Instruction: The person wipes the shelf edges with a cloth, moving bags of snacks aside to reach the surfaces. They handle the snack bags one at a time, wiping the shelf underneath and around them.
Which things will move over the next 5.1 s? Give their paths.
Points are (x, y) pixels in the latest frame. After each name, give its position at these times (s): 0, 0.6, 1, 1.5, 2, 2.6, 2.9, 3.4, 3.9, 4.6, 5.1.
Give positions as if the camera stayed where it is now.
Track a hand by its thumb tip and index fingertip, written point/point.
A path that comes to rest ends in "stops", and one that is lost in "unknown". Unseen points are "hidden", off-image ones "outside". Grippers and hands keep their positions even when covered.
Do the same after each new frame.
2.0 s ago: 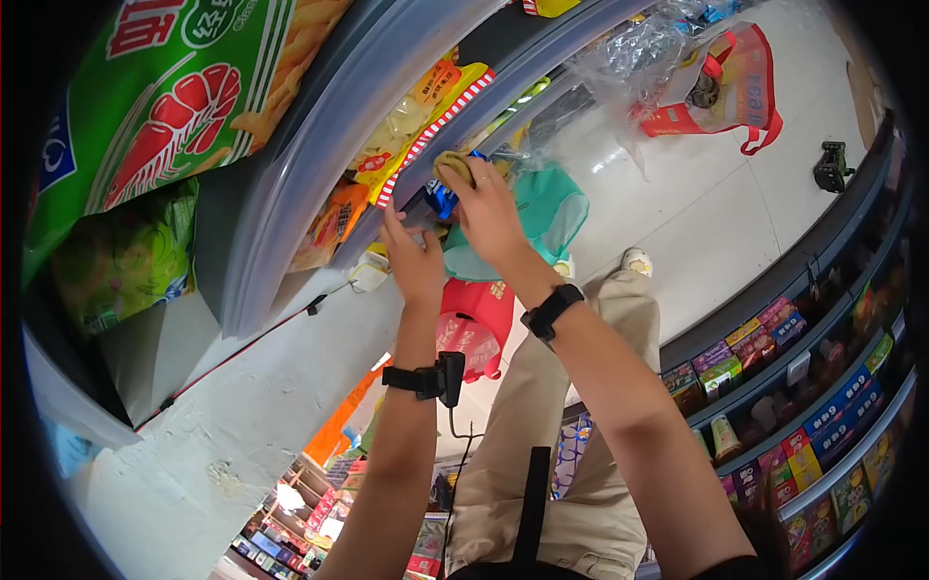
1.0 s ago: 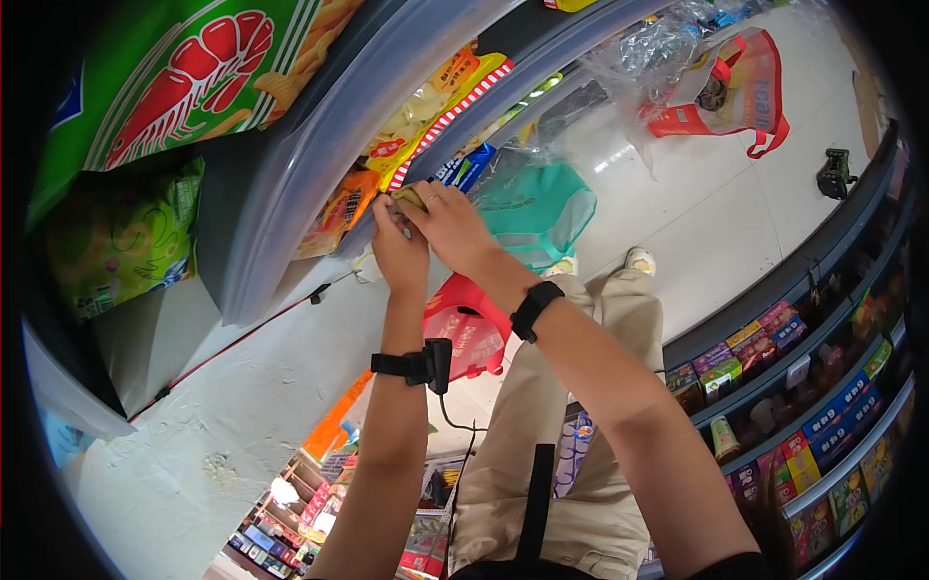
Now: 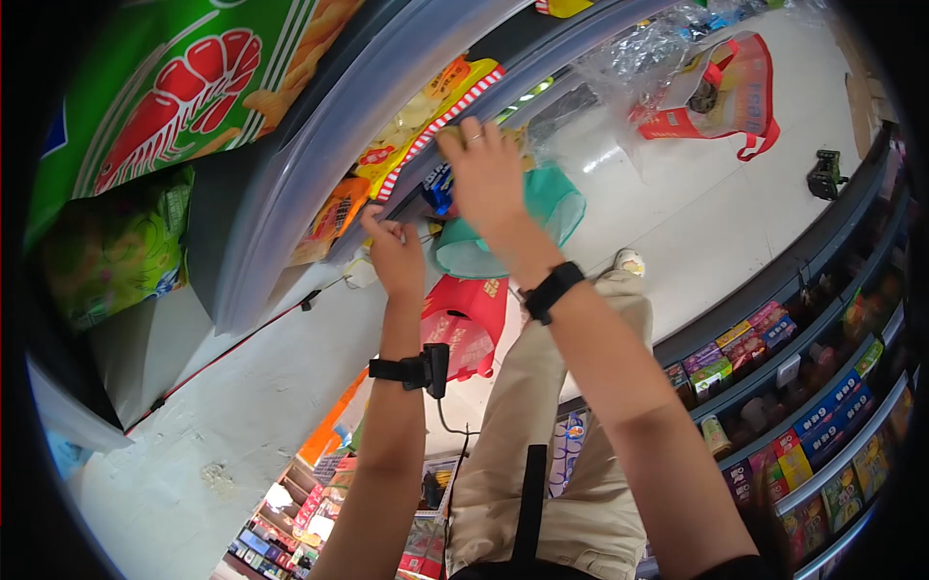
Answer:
olive-yellow cleaning cloth: (501, 142) (515, 148) (506, 152) (494, 157) (540, 105) (596, 48) (680, 5) (664, 11) (658, 48) (633, 18) (666, 67)
left hand: (405, 225)/(381, 207) (410, 224)/(380, 207) (414, 221)/(378, 206) (416, 230)/(379, 205) (473, 222)/(431, 180) (626, 113)/(617, 61) (686, 77)/(685, 28) (655, 98)/(648, 47) (629, 86)/(606, 39) (664, 81)/(651, 31) (674, 113)/(647, 57)
right hand: (457, 162)/(448, 138) (456, 169)/(447, 141) (386, 216)/(389, 196) (443, 170)/(445, 148) (433, 182)/(428, 164) (598, 66)/(597, 52) (682, 18)/(682, 1) (669, 21)/(661, 1) (618, 40)/(619, 25) (650, 31)/(641, 22) (681, 63)/(685, 53)

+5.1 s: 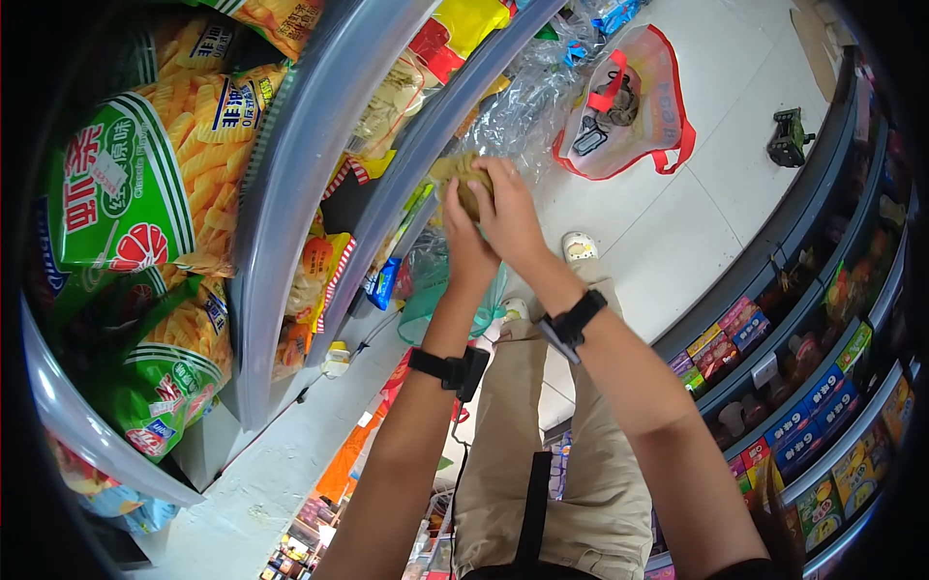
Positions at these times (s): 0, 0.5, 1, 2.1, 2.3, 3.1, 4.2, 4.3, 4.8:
olive-yellow cleaning cloth: (470, 186) (458, 222) (395, 214) (373, 245) (370, 250) (381, 252) (432, 235) (445, 221) (419, 246)
left hand: (502, 216)/(457, 177) (453, 246)/(439, 214) (392, 257)/(380, 227) (399, 275)/(362, 249) (405, 283)/(373, 255) (408, 295)/(374, 267) (398, 263)/(375, 250) stops
right hand: (474, 183)/(479, 168) (449, 235)/(464, 194) (399, 231)/(390, 198) (374, 268)/(363, 245) (378, 273)/(363, 255) (387, 281)/(370, 258) (381, 246)/(385, 229) (389, 229)/(394, 213) (364, 257)/(368, 242)

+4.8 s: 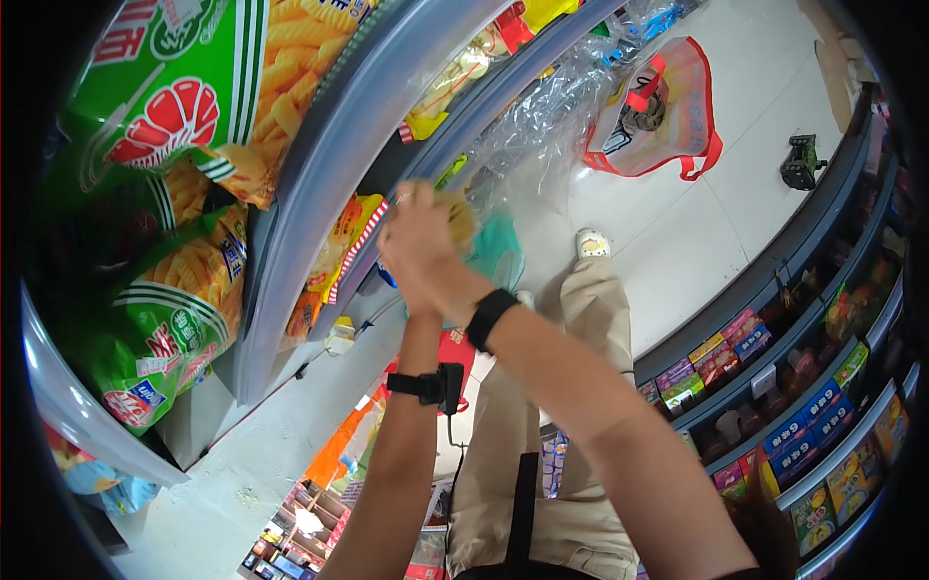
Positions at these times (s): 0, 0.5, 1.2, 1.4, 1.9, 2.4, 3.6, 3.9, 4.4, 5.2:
olive-yellow cleaning cloth: (456, 217) (489, 158) (592, 23) (565, 63) (533, 104) (610, 11) (508, 124) (557, 59) (576, 55) (549, 78)
left hand: (428, 238)/(401, 220) (489, 204)/(454, 163) (621, 78)/(595, 32) (582, 110)/(565, 65) (509, 142)/(489, 115) (631, 48)/(608, 10) (502, 195)/(480, 176) (589, 127)/(560, 82) (579, 97)/(566, 60) (559, 124)/(539, 86)
right hand: (396, 222)/(401, 208) (449, 172)/(447, 157) (576, 38)/(574, 29) (533, 75)/(535, 63) (500, 121)/(499, 108) (600, 24)/(596, 17) (484, 151)/(474, 123) (561, 82)/(551, 61) (572, 69)/(576, 43) (548, 94)/(550, 70)

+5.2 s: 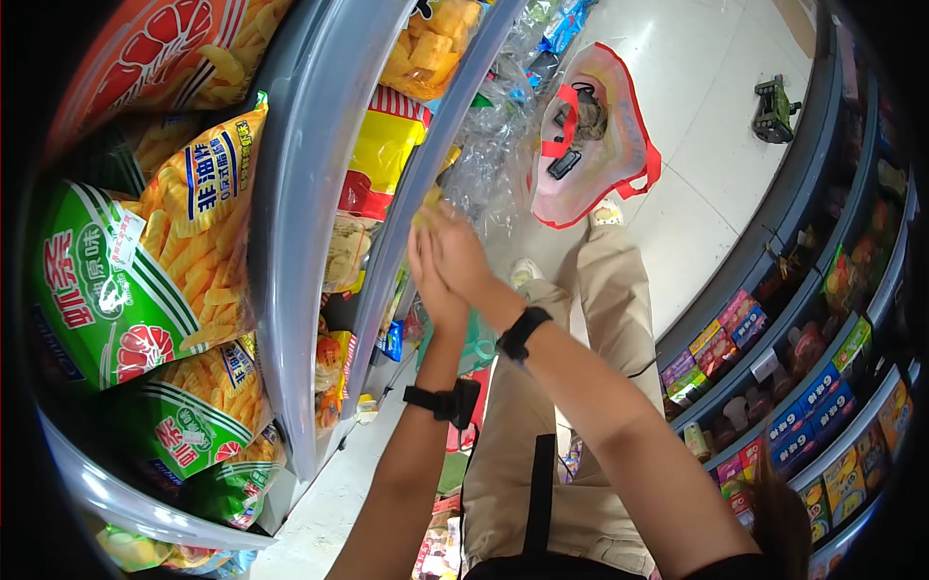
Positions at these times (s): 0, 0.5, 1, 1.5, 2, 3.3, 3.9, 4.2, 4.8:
olive-yellow cleaning cloth: (428, 213) (445, 178) (460, 256) (583, 238) (630, 219) outside outside outside outside
left hand: (451, 253)/(423, 225) (468, 223)/(441, 189) (479, 266)/(442, 249) (581, 257)/(568, 228) (617, 236)/(611, 210) outside outside (597, 24)/(551, 11) (595, 44)/outside
right hand: (432, 230)/(427, 204) (449, 188)/(456, 155) (459, 267)/(467, 241) (570, 236)/(593, 229) (631, 214)/(643, 209) outside outside outside outside

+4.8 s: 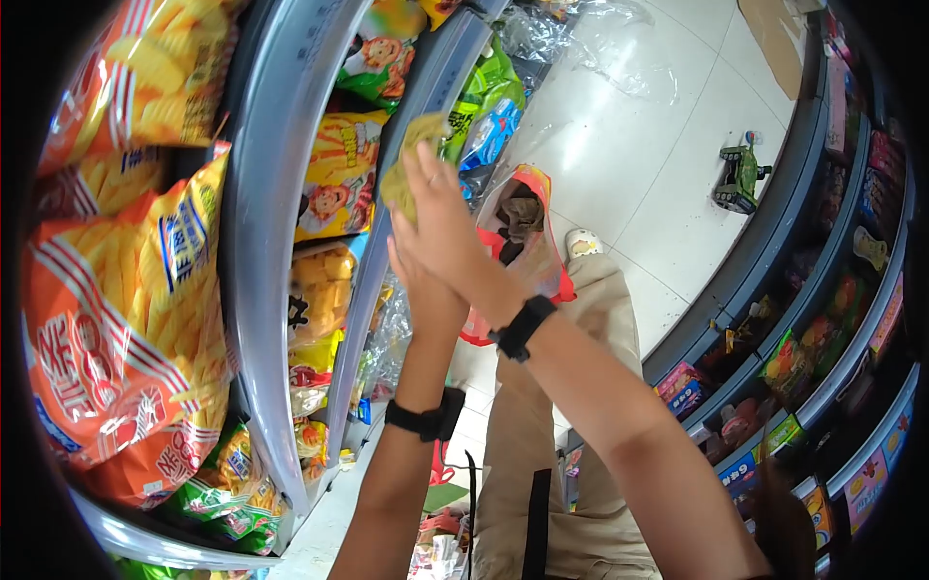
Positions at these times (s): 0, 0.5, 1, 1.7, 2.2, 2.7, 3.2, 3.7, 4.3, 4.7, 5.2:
olive-yellow cleaning cloth: (411, 164) (390, 225) (392, 219) (385, 182) (450, 60) (400, 149) (464, 35) (389, 191) (411, 126) (381, 225) (405, 134)
left hand: (469, 254)/(430, 211) (448, 305)/(419, 265) (459, 293)/(424, 256) (445, 269)/(411, 229) (443, 246)/(411, 198) (430, 213)/(383, 163) (486, 103)/(443, 46) (430, 250)/(364, 211) (463, 205)/(389, 166) (431, 278)/(356, 253) (420, 204)/(369, 150)
right hand: (394, 208)/(408, 153) (391, 274)/(387, 224) (408, 262)/(388, 225) (398, 225)/(376, 204) (457, 87)/(436, 60) (419, 188)/(398, 163) (479, 82)/(459, 52) (397, 226)/(382, 205) (411, 165)/(400, 137) (372, 261)/(370, 246) (424, 178)/(405, 153)

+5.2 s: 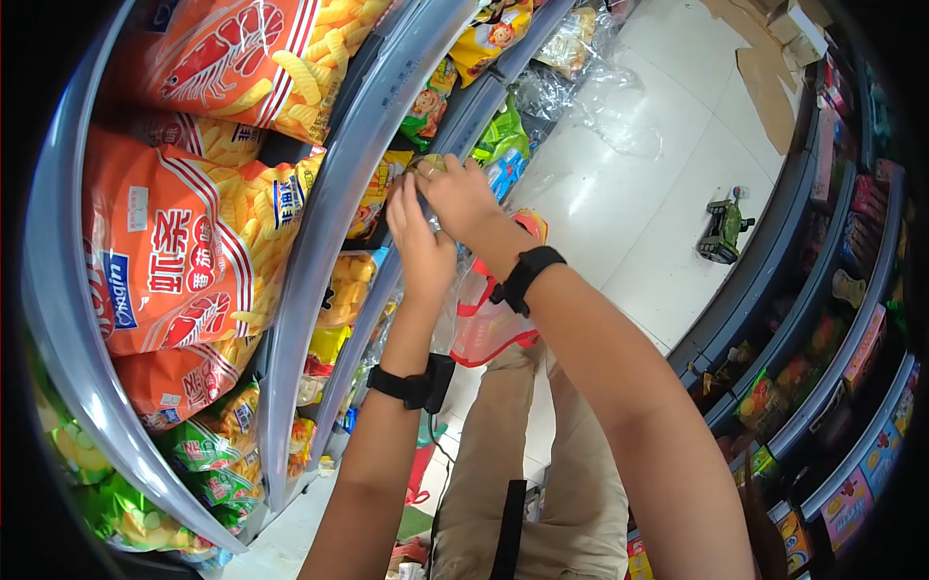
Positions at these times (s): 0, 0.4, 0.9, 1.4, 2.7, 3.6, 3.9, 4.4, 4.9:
olive-yellow cleaning cloth: (431, 168) (498, 217) (633, 408) (637, 519) (473, 206) (381, 162) (450, 36) (383, 149) (454, 50)
left hand: (437, 224)/(405, 176) (427, 238)/(412, 184) (541, 437)/(561, 409) (381, 447)/(379, 414) (450, 269)/(426, 168) (437, 246)/(385, 209) (505, 122)/(455, 53) (438, 234)/(379, 199) (495, 145)/(447, 83)
right hand: (441, 205)/(429, 183) (491, 263)/(492, 215) (623, 419)/(643, 396) (624, 525)/(653, 513) (449, 251)/(470, 124) (389, 219)/(382, 140) (448, 77)/(448, 5) (395, 224)/(377, 134) (458, 110)/(450, 38)

